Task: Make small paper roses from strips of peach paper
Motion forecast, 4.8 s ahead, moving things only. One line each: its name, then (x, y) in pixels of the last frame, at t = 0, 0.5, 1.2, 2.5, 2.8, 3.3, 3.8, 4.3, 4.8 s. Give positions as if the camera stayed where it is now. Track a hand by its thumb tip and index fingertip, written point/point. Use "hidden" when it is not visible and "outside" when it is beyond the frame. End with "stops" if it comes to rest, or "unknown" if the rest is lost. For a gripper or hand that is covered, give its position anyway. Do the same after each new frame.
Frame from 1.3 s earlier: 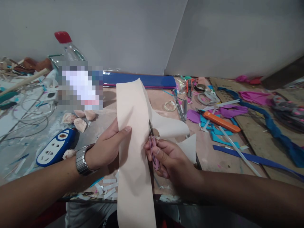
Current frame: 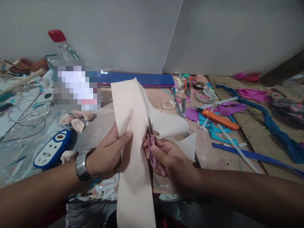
long peach paper strip: (134, 149) (128, 148) (130, 149) stops
pink-handled thread snips: (152, 143) (146, 151) (147, 148) (148, 151) stops
left hand: (133, 130)/(131, 114) (126, 115)/(133, 112) (124, 116)/(125, 108) (122, 118)/(123, 110) (124, 121)/(125, 112) (125, 125)/(127, 116) (127, 124)/(127, 114) (126, 124)/(132, 118) (126, 122)/(129, 116)
right hand: (148, 146)/(144, 148) (144, 154)/(137, 155) (143, 151)/(138, 149) (145, 156)/(139, 154) (145, 154)/(136, 151) (143, 155)/(139, 158) (143, 154)/(139, 156) (144, 153)/(140, 155) (144, 156)/(142, 160)

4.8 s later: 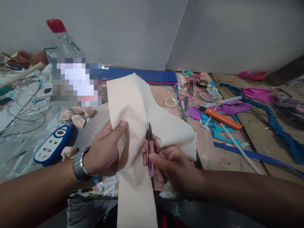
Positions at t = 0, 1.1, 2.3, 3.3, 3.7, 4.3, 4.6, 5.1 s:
long peach paper strip: (133, 147) (130, 144) (132, 145) (132, 143) (133, 143) (133, 144) (134, 144) (130, 135)
pink-handled thread snips: (150, 149) (150, 146) (151, 142) (151, 141) (151, 140) (152, 139) (153, 140) (150, 142)
left hand: (127, 119)/(131, 113) (126, 112)/(133, 106) (130, 117)/(130, 104) (128, 116)/(129, 104) (128, 118)/(130, 107) (128, 120)/(131, 106) (128, 120)/(131, 107) (124, 106)/(128, 102)
right hand: (146, 153)/(143, 157) (147, 149)/(139, 147) (147, 144)/(142, 147) (147, 144)/(142, 147) (149, 143)/(142, 144) (148, 142)/(142, 142) (148, 142)/(143, 142) (146, 147)/(141, 145)

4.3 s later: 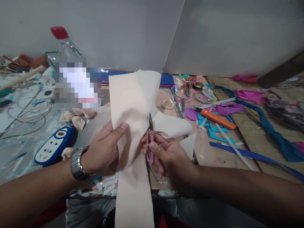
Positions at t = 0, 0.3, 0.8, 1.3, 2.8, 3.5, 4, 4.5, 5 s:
long peach paper strip: (133, 143) (133, 143) (129, 135) (129, 136) (122, 140) (122, 142) stops
pink-handled thread snips: (151, 139) (151, 139) (148, 142) (151, 127) (136, 123) (137, 123) (139, 123) (138, 124) (144, 123)
left hand: (128, 120)/(130, 108) (128, 120)/(130, 109) (124, 107)/(127, 104) (119, 106)/(122, 97) (121, 106)/(117, 91) (125, 110)/(123, 96) stops
right hand: (146, 141)/(141, 142) (147, 141)/(142, 142) (145, 146)/(140, 145) (150, 132)/(142, 128) (134, 124)/(133, 118) (135, 126)/(133, 121) (136, 123)/(135, 122) (135, 123)/(136, 125) (141, 111)/(141, 123)

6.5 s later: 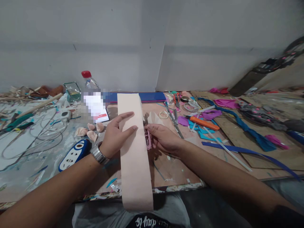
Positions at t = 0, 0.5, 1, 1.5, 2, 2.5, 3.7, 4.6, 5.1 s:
right hand: (145, 125)/(144, 135) (144, 135)/(141, 130) (144, 133)/(144, 133) (144, 133)/(144, 134) (145, 131)/(144, 131) (145, 130)/(144, 131) (143, 134)/(145, 135) (145, 131)/(145, 132) (145, 130)/(146, 131)

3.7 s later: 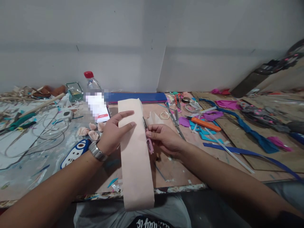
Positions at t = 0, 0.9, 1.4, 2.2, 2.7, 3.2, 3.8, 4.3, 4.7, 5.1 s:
pink-handled thread snips: (148, 136) (150, 134) (150, 133) (151, 130) (151, 130) (151, 129) (152, 128) stops
left hand: (136, 122)/(133, 112) (138, 125)/(135, 114) (139, 126)/(136, 113) (141, 129)/(138, 115) (141, 128)/(138, 115) (141, 129)/(139, 115) (142, 130)/(140, 116) (142, 131)/(140, 117) (142, 132)/(141, 118) (141, 128)/(139, 115)
right hand: (145, 134)/(146, 136) (147, 131)/(147, 133) (147, 130)/(147, 131) (148, 128)/(147, 128) (148, 128)/(148, 129) (148, 128)/(148, 128) (149, 127)/(148, 127) stops

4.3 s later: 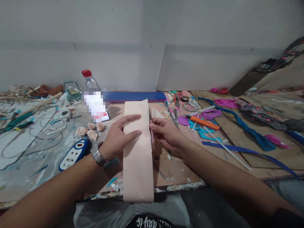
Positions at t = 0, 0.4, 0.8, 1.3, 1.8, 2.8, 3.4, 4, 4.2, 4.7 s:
left hand: (141, 130)/(139, 116) (141, 131)/(140, 117) (140, 127)/(138, 114) (135, 120)/(135, 114) (137, 124)/(135, 115) (138, 125)/(137, 116) (138, 125)/(137, 116) (139, 125)/(137, 116) (138, 126)/(137, 116) (140, 127)/(139, 118)

